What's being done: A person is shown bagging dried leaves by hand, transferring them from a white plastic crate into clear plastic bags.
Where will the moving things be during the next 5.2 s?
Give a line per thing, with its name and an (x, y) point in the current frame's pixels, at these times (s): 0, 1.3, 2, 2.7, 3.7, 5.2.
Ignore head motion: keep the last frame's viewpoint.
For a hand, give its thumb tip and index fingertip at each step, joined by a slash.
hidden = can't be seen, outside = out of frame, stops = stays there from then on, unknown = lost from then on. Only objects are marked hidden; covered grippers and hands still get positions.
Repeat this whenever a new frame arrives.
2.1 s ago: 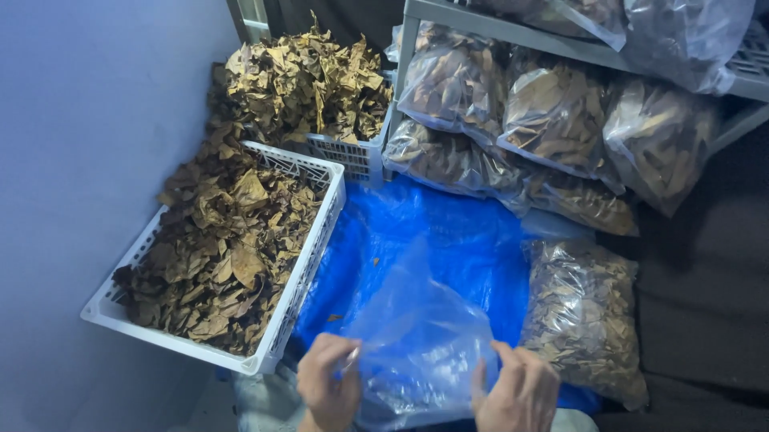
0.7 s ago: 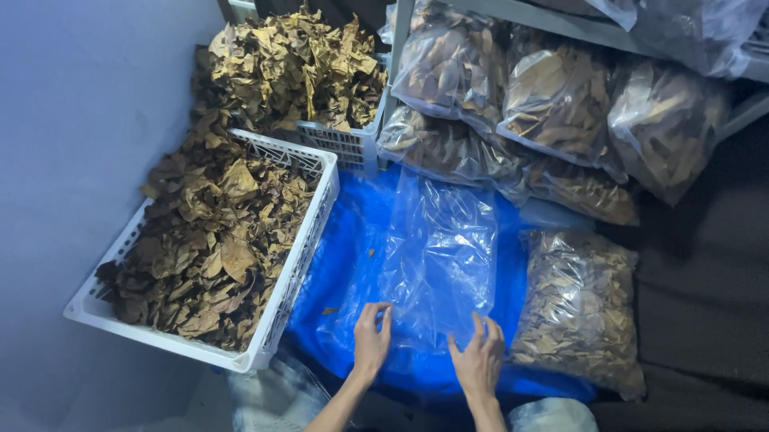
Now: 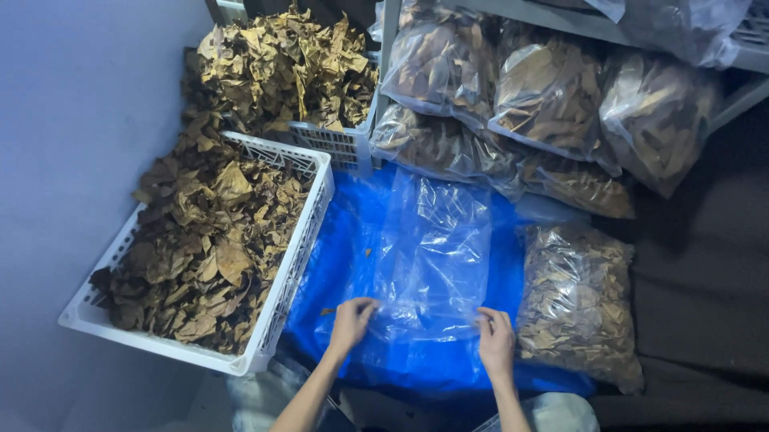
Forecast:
clear plastic bag: (433, 258) (429, 252) (423, 251) (431, 256) (439, 240) (435, 277)
left hand: (374, 303)/(380, 303) (361, 301)/(374, 290) (391, 324)/(374, 328) (382, 324)/(379, 306) (360, 254)/(376, 259) (381, 271)/(381, 260)
right hand: (485, 317)/(479, 309) (474, 317)/(475, 313) (439, 310)/(457, 285) (455, 313)/(461, 288) (524, 290)/(499, 286) (487, 298)/(477, 299)

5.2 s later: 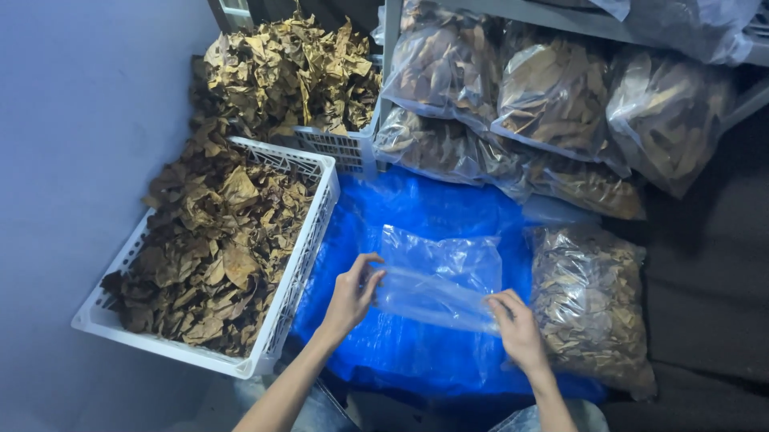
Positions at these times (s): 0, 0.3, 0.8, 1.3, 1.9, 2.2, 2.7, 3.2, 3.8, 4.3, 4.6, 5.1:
clear plastic bag: (439, 280) (430, 293) (434, 286) (443, 257) (431, 285) (422, 283) (448, 296) (448, 300) (442, 313) (436, 304) (438, 306) (446, 300)
left hand: (384, 273)/(384, 263) (371, 262)/(378, 287) (390, 259)/(398, 253) (441, 295)/(456, 285) (453, 294)/(455, 255) (453, 325)/(461, 253) (423, 321)/(439, 282) (411, 295)/(406, 254) (397, 268)/(406, 282) (404, 283)/(395, 290) (423, 284)/(430, 255) (448, 266)/(456, 254)
right hand: (492, 301)/(482, 301) (475, 317)/(484, 300) (503, 292)/(502, 287) (504, 284)/(490, 277) (505, 275)/(501, 261) (469, 293)/(459, 290) (463, 327)/(470, 280) (461, 335)/(472, 272) (423, 355)/(425, 300) (423, 338)/(428, 285) (422, 342)/(425, 288) (440, 322)/(434, 312)

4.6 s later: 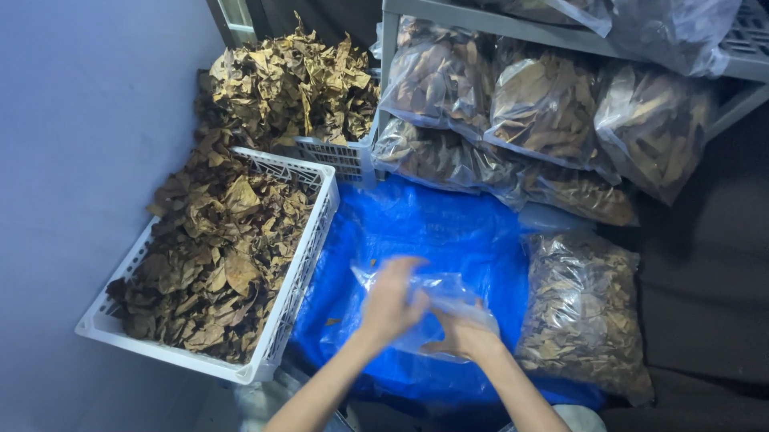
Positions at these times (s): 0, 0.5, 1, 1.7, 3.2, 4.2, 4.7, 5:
clear plastic bag: (435, 312) (444, 307) (466, 278) (440, 305) (432, 314) (420, 317) (428, 311) (424, 312)
left hand: (420, 290)/(426, 262) (445, 273)/(452, 261) (433, 299)/(446, 264) (391, 276)/(394, 284) (433, 344)/(442, 340) (398, 322)/(409, 316) (392, 315)/(403, 314) (396, 308)/(403, 306)
right hand: (419, 348)/(422, 295) (438, 329)/(432, 320) (464, 299)/(461, 287) (473, 331)/(450, 292) (432, 341)/(439, 313) (425, 333)/(418, 313) (431, 324)/(430, 292) (432, 325)/(434, 305)

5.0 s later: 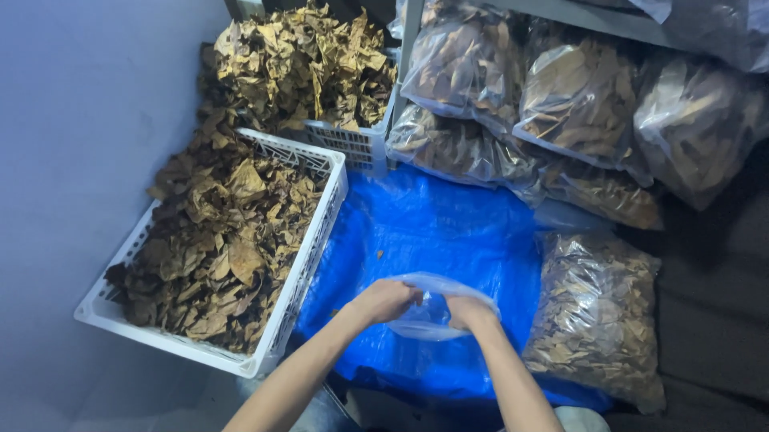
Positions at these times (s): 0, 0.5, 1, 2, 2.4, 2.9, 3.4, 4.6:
clear plastic bag: (435, 307) (431, 299) (441, 302) (433, 295) (428, 290) stops
left hand: (407, 303)/(413, 301) (384, 297)/(398, 269) (385, 301)/(402, 271) (405, 320)/(387, 267) (403, 325)/(379, 271) (385, 322)/(368, 275) (284, 255)/(263, 212) (265, 249)/(272, 227)
right hand: (442, 321)/(444, 300) (450, 293)/(440, 281) (481, 322)/(489, 292) (470, 299)/(489, 274) (424, 281)/(444, 247) (285, 248)/(266, 212) (286, 232)/(281, 179) (296, 202)/(283, 190)

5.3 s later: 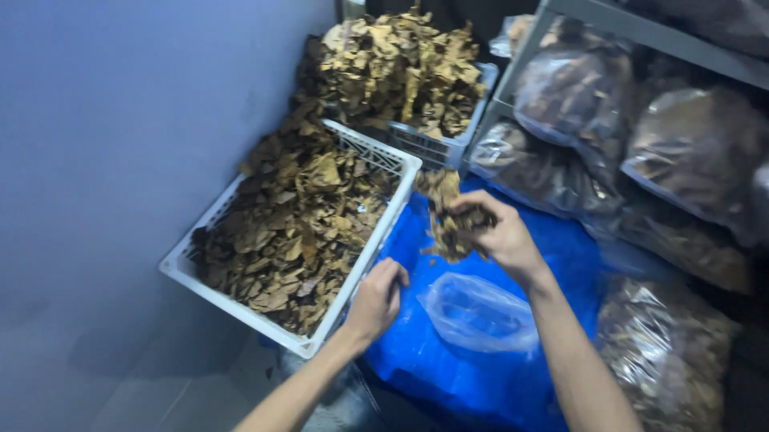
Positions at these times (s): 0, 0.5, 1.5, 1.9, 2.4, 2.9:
handful of dried leaves: (454, 221) (475, 308) (472, 314) (459, 307) (470, 309) (463, 312)
left hand: (395, 280)/(404, 287) (441, 293)/(445, 275) (445, 302)/(444, 277) (477, 321)/(477, 321) (463, 325)/(484, 312) (436, 300)/(438, 279)
right hand: (453, 236)/(453, 207) (474, 314)/(472, 300) (516, 306)/(510, 288) (538, 326)/(530, 306) (543, 327)/(543, 311) (506, 316)/(504, 316)

